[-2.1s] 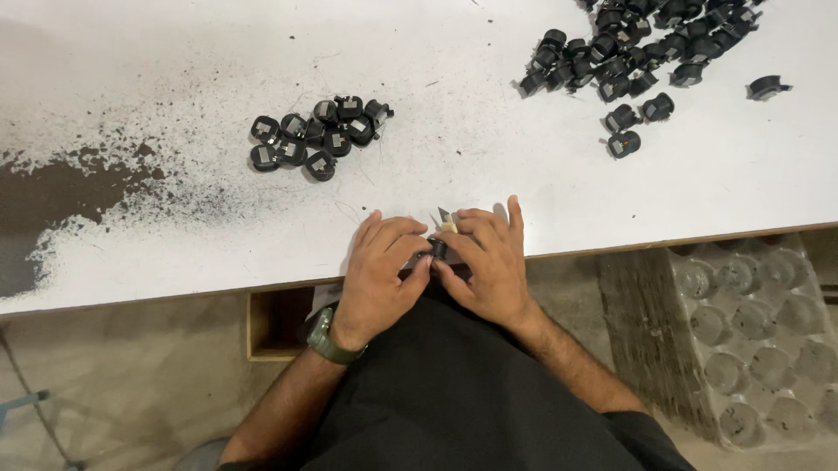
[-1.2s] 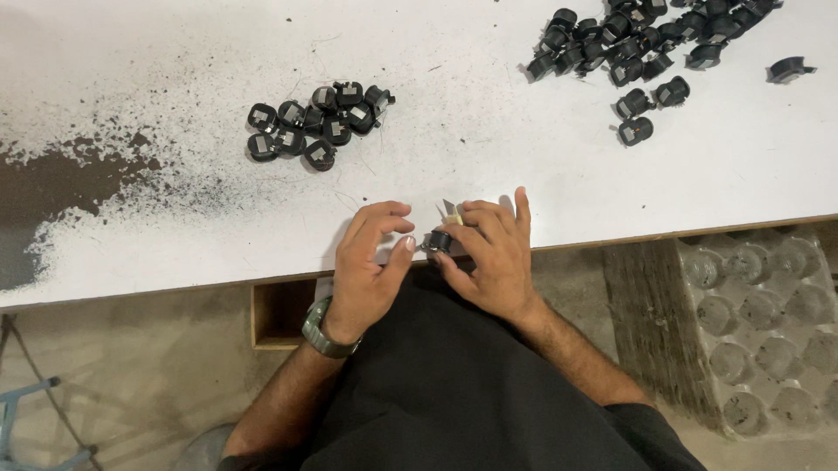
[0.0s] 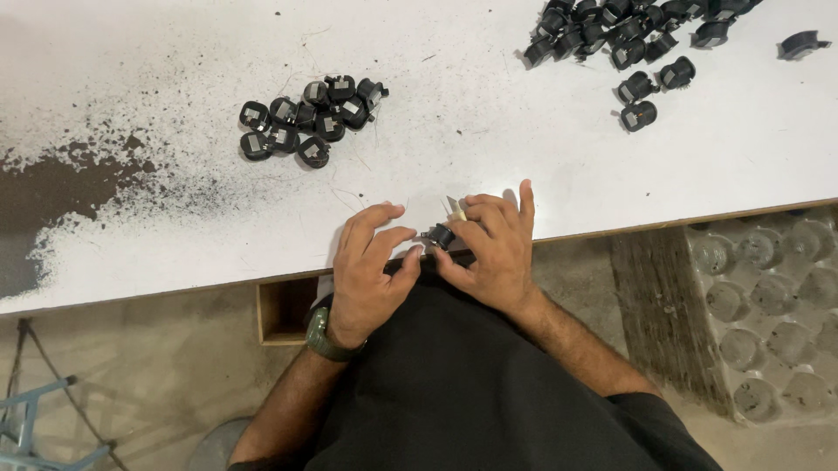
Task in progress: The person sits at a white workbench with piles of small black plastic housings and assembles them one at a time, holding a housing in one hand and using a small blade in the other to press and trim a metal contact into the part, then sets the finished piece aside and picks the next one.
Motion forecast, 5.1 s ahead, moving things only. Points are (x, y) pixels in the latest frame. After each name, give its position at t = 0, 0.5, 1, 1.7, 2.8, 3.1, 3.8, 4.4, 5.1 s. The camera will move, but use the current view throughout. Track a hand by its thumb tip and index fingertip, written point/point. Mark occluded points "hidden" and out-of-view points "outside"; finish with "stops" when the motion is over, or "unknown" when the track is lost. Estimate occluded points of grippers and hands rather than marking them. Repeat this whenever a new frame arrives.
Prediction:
small blade with taped handle: (456, 212) (456, 214) (455, 215) (456, 209) (461, 267) stops
right hand: (437, 250)/(449, 227) (432, 248)/(450, 226) (434, 254)/(447, 229) (437, 251)/(446, 225) (449, 259)/(450, 251) (453, 260)/(452, 251) stops

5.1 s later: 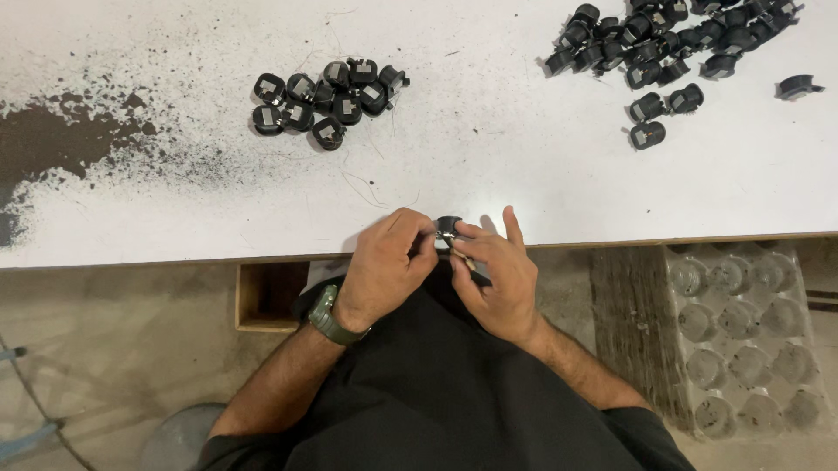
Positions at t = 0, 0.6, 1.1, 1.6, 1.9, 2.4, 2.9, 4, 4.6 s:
small blade with taped handle: (469, 263) (500, 245) (602, 150) (381, 264) (472, 207) (482, 191) (380, 292) (461, 206) (466, 208)
black plastic housing: (448, 228) (454, 223) (572, 120) hidden hidden hidden hidden hidden hidden
black plastic housing: (329, 133) (329, 133) (329, 133) (323, 124) (391, 196) (399, 211) (360, 216) (442, 226) (446, 225)
left hand: (431, 239)/(429, 231) (428, 239)/(430, 227) (352, 210)/(351, 204) (322, 162)/(338, 120) (389, 214)/(383, 184) (411, 222)/(409, 184) (382, 223)/(360, 203) (408, 251)/(413, 239) (424, 239)/(427, 232)
right hand: (457, 257)/(460, 244) (488, 231)/(480, 217) (558, 168)/(590, 140) (389, 304)/(381, 279) (465, 233)/(465, 223) (471, 217)/(474, 197) (403, 332)/(392, 314) (439, 243)/(458, 216) (443, 243)/(462, 218)

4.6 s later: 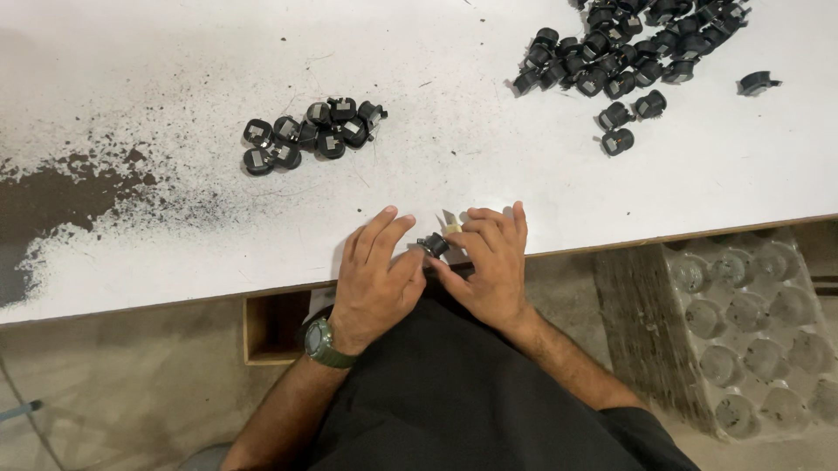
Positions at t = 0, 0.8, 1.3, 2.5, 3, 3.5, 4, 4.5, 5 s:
small blade with taped handle: (453, 226) (458, 282) (458, 282) (452, 277) (456, 223) (454, 229) stops
left hand: (415, 259)/(417, 253) (420, 265)/(419, 256) (426, 258)/(422, 256) (418, 264)/(417, 254) (414, 260)/(409, 229) (416, 258)/(413, 247) (416, 261)/(413, 255) (418, 268)/(415, 261) (411, 261)/(405, 254)
right hand: (435, 262)/(449, 237) (444, 272)/(448, 263) (443, 272)/(445, 265) (443, 270)/(438, 263) (439, 259)/(446, 230) (437, 263)/(444, 241) stops

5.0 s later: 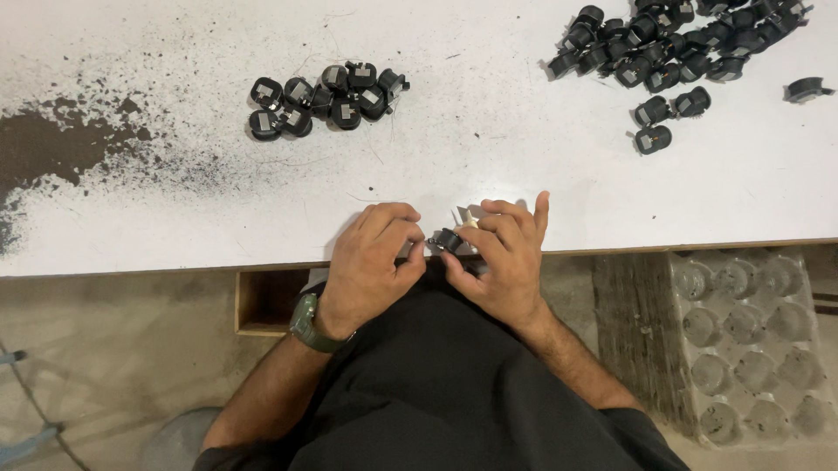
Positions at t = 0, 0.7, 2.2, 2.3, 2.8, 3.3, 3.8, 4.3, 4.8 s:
small blade with taped handle: (467, 220) (458, 265) (465, 215) (530, 167) (482, 201) (463, 202) (460, 207) (467, 205) (469, 254)
black plastic housing: (448, 241) (443, 240) (461, 200) (522, 146) (618, 85) stops
black plastic housing: (264, 124) (264, 124) (264, 124) (264, 124) (271, 137) (421, 231) (445, 235) (449, 226) (447, 226)
left hand: (421, 246)/(416, 238) (423, 250)/(421, 240) (418, 253)/(415, 248) (390, 221)/(386, 212) (291, 149)/(265, 126) (446, 238)/(419, 215) (429, 247)/(448, 217) (416, 261)/(415, 248) (436, 244)/(430, 232)
right hand: (448, 255)/(459, 231) (451, 270)/(458, 254) (476, 218)/(475, 211) (524, 174)/(531, 157) (484, 210)/(489, 196) (452, 250)/(455, 217) (444, 247)/(455, 217) (442, 242)/(458, 215) (460, 255)/(471, 246)

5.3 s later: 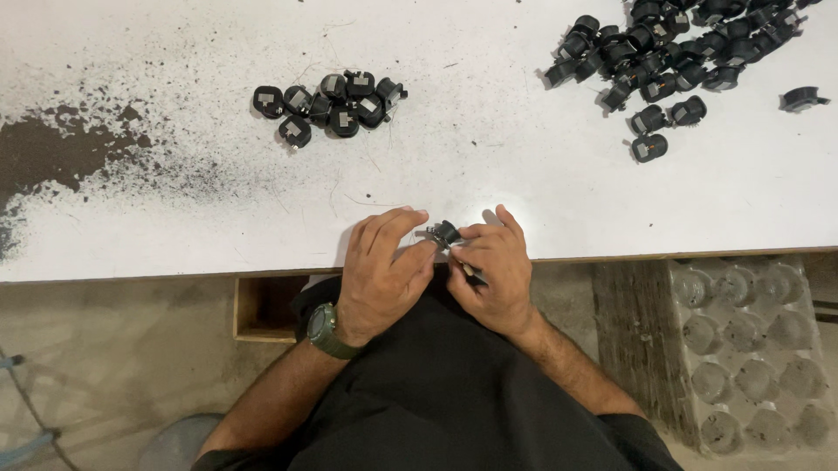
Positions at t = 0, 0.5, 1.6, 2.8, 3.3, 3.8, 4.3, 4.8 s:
small blade with taped handle: (467, 268) (467, 269) (467, 263) (480, 215) stops
left hand: (430, 254)/(429, 246) (428, 249)/(428, 244) (424, 254)/(425, 244) (430, 251)/(431, 246) (429, 254)/(428, 250) (426, 249)/(424, 246) (427, 246)/(424, 239) (448, 233)/(441, 226)
right hand: (454, 261)/(458, 254) (455, 262)/(459, 254) (454, 257)/(454, 250) (453, 249)/(464, 226) stops

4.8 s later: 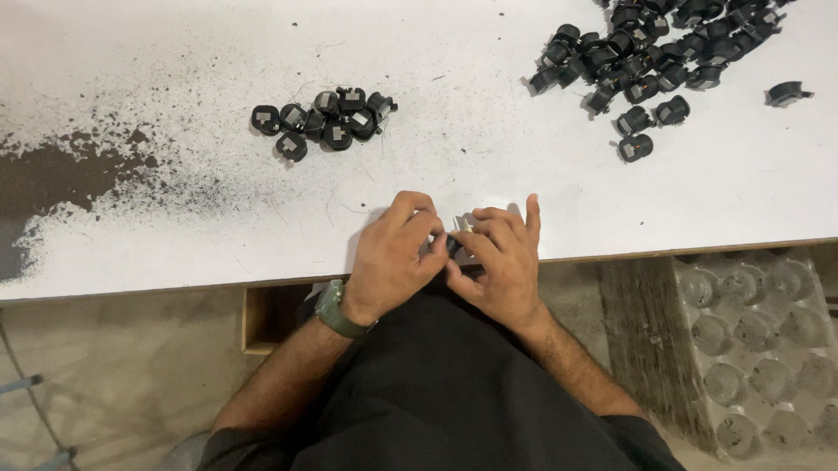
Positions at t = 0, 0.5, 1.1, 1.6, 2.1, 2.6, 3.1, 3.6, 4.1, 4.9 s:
small blade with taped handle: (470, 222) (469, 223) (474, 257) (470, 269) (475, 269) (477, 271) (577, 171) (385, 249) (420, 241) (420, 246)
black plastic housing: (452, 245) (446, 244) (447, 241) (448, 242) (451, 241) (449, 240) (582, 98) stops
black plastic housing: (292, 147) (292, 147) (292, 147) (292, 147) (292, 147) (292, 147) (292, 147) (287, 143) (337, 175) (387, 210)
left hand: (443, 239)/(435, 232) (425, 253)/(419, 246) (425, 255)/(420, 232) (432, 258)/(433, 250) (437, 256)/(438, 249) (437, 255)/(438, 247) (377, 253)/(373, 247) (303, 149)/(273, 154) (334, 195)/(321, 180) (462, 452)/(524, 357)
right hand: (448, 260)/(455, 236) (449, 257)/(456, 233) (466, 262)/(476, 249) (455, 264)/(460, 252) (464, 267)/(470, 256) (464, 261)/(465, 258) (566, 181)/(577, 169) (401, 263)/(393, 251) (434, 260)/(420, 256) (412, 302)/(408, 240)

